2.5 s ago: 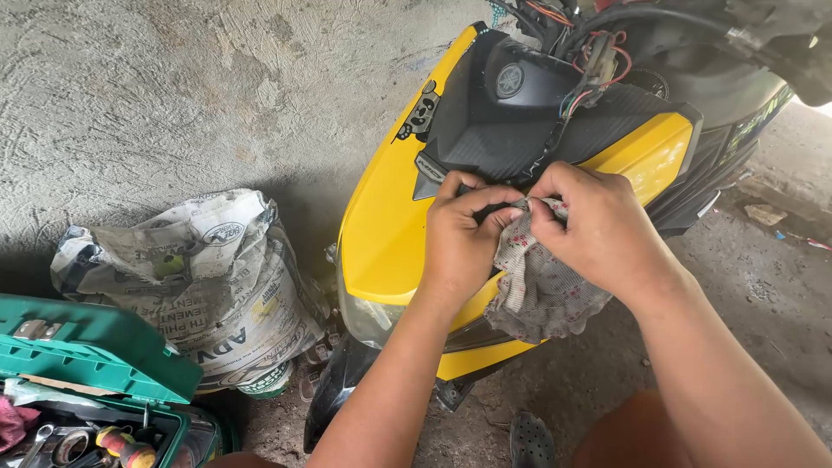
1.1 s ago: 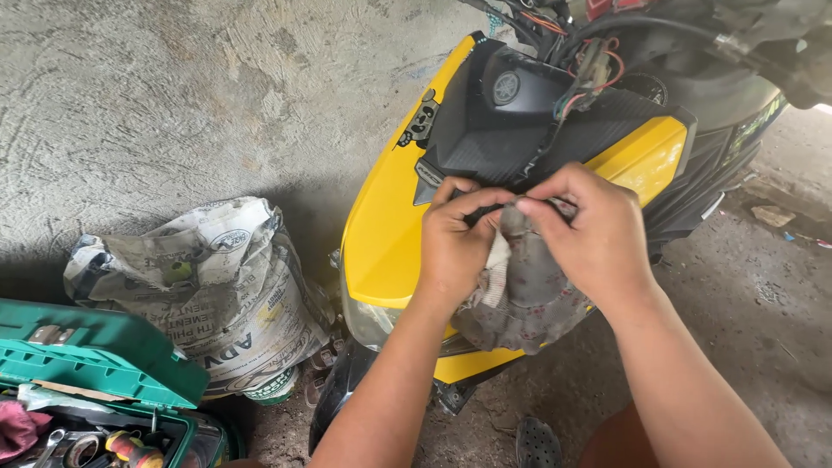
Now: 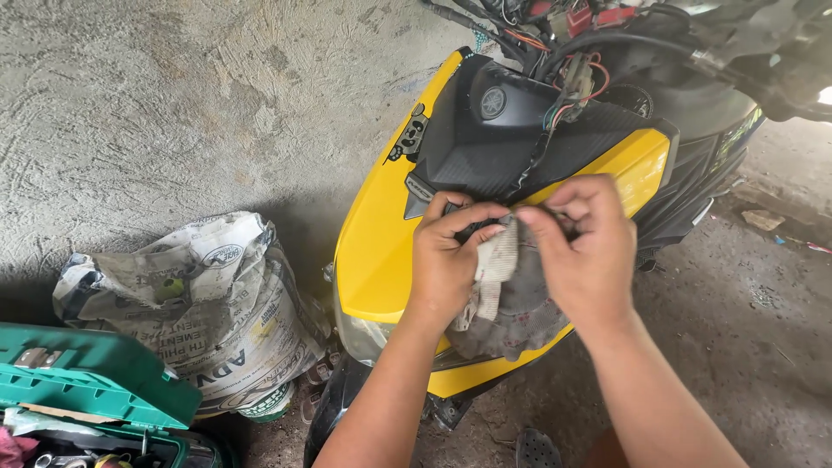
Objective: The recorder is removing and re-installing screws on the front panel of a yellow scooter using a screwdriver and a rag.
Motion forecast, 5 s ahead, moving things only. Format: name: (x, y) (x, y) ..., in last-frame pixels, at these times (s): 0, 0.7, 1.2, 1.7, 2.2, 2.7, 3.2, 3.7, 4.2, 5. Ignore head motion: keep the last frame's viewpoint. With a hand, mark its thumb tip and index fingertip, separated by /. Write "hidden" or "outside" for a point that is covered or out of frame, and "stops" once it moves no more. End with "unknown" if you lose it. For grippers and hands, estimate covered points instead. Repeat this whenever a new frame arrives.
grey patterned rag: (510, 302) (503, 312) (493, 308) (493, 296) (499, 296) (500, 296) (495, 301) stops
right hand: (526, 208)/(557, 198) (533, 244)/(540, 235) (510, 237)/(519, 227) (516, 231)/(526, 226) (530, 236)/(535, 231) (538, 240)/(545, 234) (517, 232)/(526, 226) (514, 235)/(522, 228) (516, 236)/(525, 230) (515, 227)/(527, 219)

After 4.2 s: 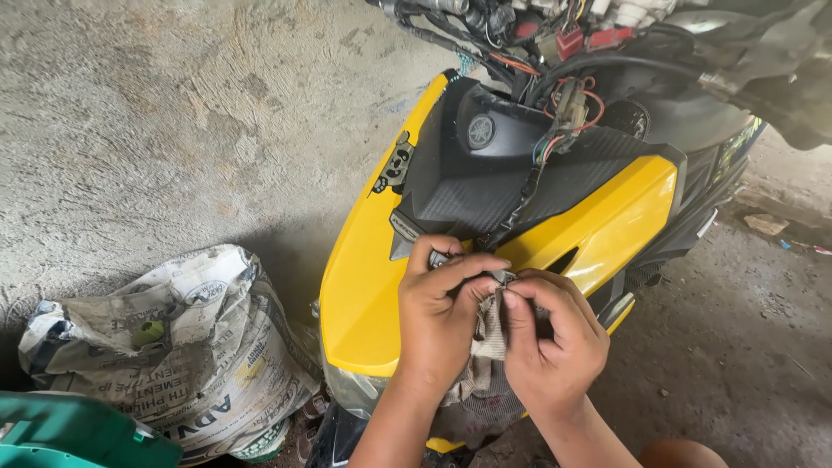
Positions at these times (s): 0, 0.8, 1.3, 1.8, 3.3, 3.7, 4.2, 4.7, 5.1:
grey patterned rag: (486, 367) (482, 368) (490, 359) (483, 357) (498, 369) (499, 363) (483, 359) (507, 392) (533, 398)
black wired switch assembly: (465, 265) (464, 264) (466, 258) (462, 257) (475, 272) (472, 281) (459, 286) (463, 276) (501, 280)
left hand: (493, 285)/(498, 261) (488, 279)/(497, 255) (492, 278)/(498, 255) (489, 271)/(491, 254) (515, 291)/(512, 261) (508, 292)/(468, 235) (480, 290)/(455, 267) (509, 287)/(458, 260) (540, 279)/(497, 269)
right hand: (509, 287)/(518, 281) (507, 281)/(520, 274) (521, 274)/(527, 268) (515, 267)/(520, 259) (536, 308)/(539, 298) (536, 309)/(541, 296) (504, 287)/(503, 275) (547, 318)/(549, 305) (561, 311)/(560, 288)

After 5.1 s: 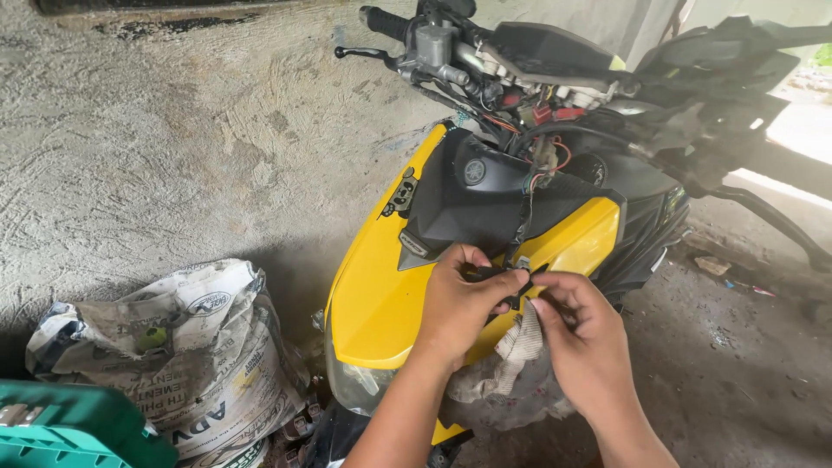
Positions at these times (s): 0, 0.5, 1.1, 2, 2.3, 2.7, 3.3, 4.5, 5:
grey patterned rag: (515, 371) (511, 367) (572, 422) (477, 342) (470, 345) stops
black wired switch assembly: (491, 276) (508, 270) (500, 271) (478, 267) (474, 265) (475, 267) (472, 264) stops
left hand: (520, 273)/(488, 268) (536, 280)/(520, 250) (519, 262)/(525, 263) (498, 266)/(504, 262) (498, 265)/(503, 263) (501, 267)/(503, 264) (496, 265)/(500, 262) (495, 266)/(499, 265) (490, 260)/(497, 259)
right hand: (536, 303)/(535, 286) (539, 284)/(537, 279) (555, 343)/(552, 357) (507, 303)/(500, 280) (490, 310)/(490, 278) (497, 298)/(504, 289) (490, 307)/(496, 298) (496, 306)/(501, 283) (504, 297)/(508, 282)

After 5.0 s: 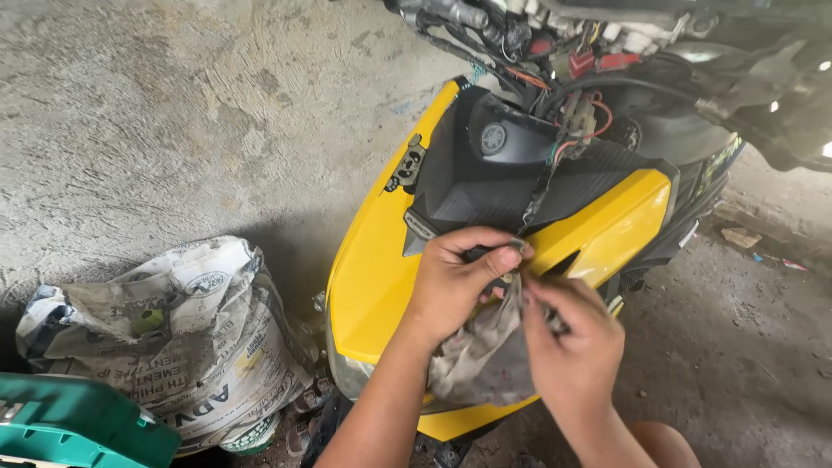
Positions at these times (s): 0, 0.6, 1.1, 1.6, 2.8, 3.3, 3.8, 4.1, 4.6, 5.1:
grey patterned rag: (485, 354) (498, 342) (488, 341) (490, 337) (494, 342) (496, 349) (496, 350) (500, 346) (489, 346) (493, 345)
left hand: (514, 251)/(521, 249) (507, 254)/(516, 249) (502, 248)/(509, 250) (503, 248)/(508, 254) (507, 263)/(511, 251) (508, 263)/(511, 255) (506, 259)/(511, 250) (505, 260)/(511, 249) (506, 259)/(510, 247) (505, 266)/(510, 247)
right hand: (529, 294)/(535, 277) (538, 274)/(551, 264) (514, 263)/(528, 256) (515, 257)/(531, 255) (525, 258)/(531, 253) (518, 261)/(519, 248) (521, 265)/(522, 265) (542, 272)/(540, 264) (519, 267)/(533, 257) (518, 261)/(530, 251)

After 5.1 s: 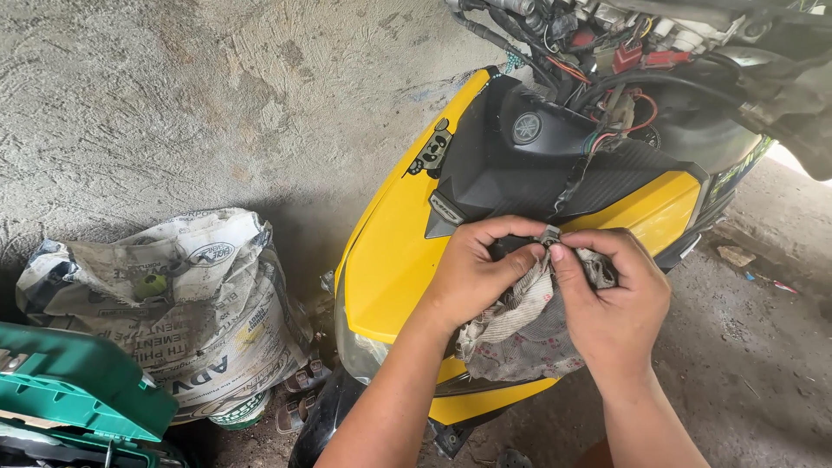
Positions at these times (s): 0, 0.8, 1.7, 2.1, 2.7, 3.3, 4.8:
right hand: (556, 246)/(570, 237) (556, 247)/(568, 246) (552, 246)/(566, 237) (551, 243)/(562, 238) (553, 245)/(564, 233) (549, 250)/(564, 243) (552, 255)/(571, 254)

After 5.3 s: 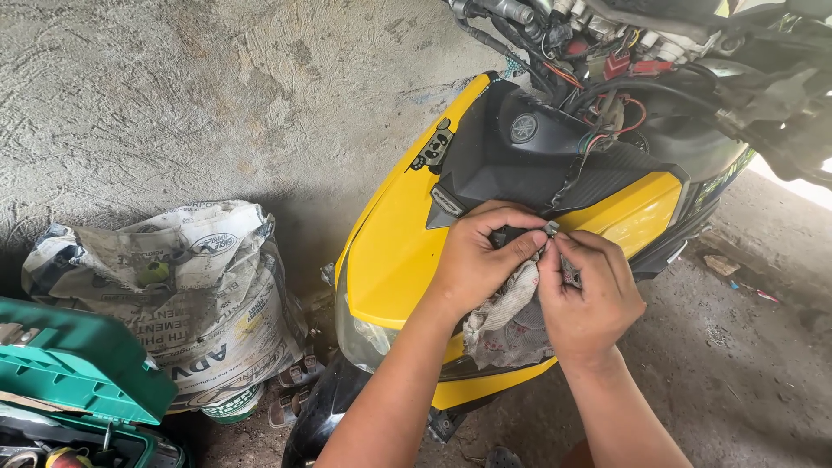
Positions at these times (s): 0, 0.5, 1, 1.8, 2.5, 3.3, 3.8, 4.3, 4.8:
grey patterned rag: (510, 319) (524, 321) (519, 324) (514, 326) (523, 352) (541, 408) (532, 440) (543, 418) (436, 393)
black wired switch assembly: (512, 235) (514, 236) (511, 236) (507, 237) (520, 246) (562, 269) (562, 269) (562, 269) hidden
left hand: (543, 240)/(542, 223) (544, 239)/(543, 225) (537, 238)/(541, 222) (537, 239)/(539, 223) (541, 244)/(528, 207) (564, 327)/(569, 297) (544, 345)/(546, 330) (509, 339)/(506, 329) (430, 332)/(431, 323)
right hand: (552, 241)/(566, 238) (556, 243)/(568, 239) (549, 242)/(560, 235) (547, 244)/(553, 236) (551, 270)/(556, 266) (574, 303)/(569, 295) (569, 338)/(547, 334) (592, 328)/(585, 316) unknown

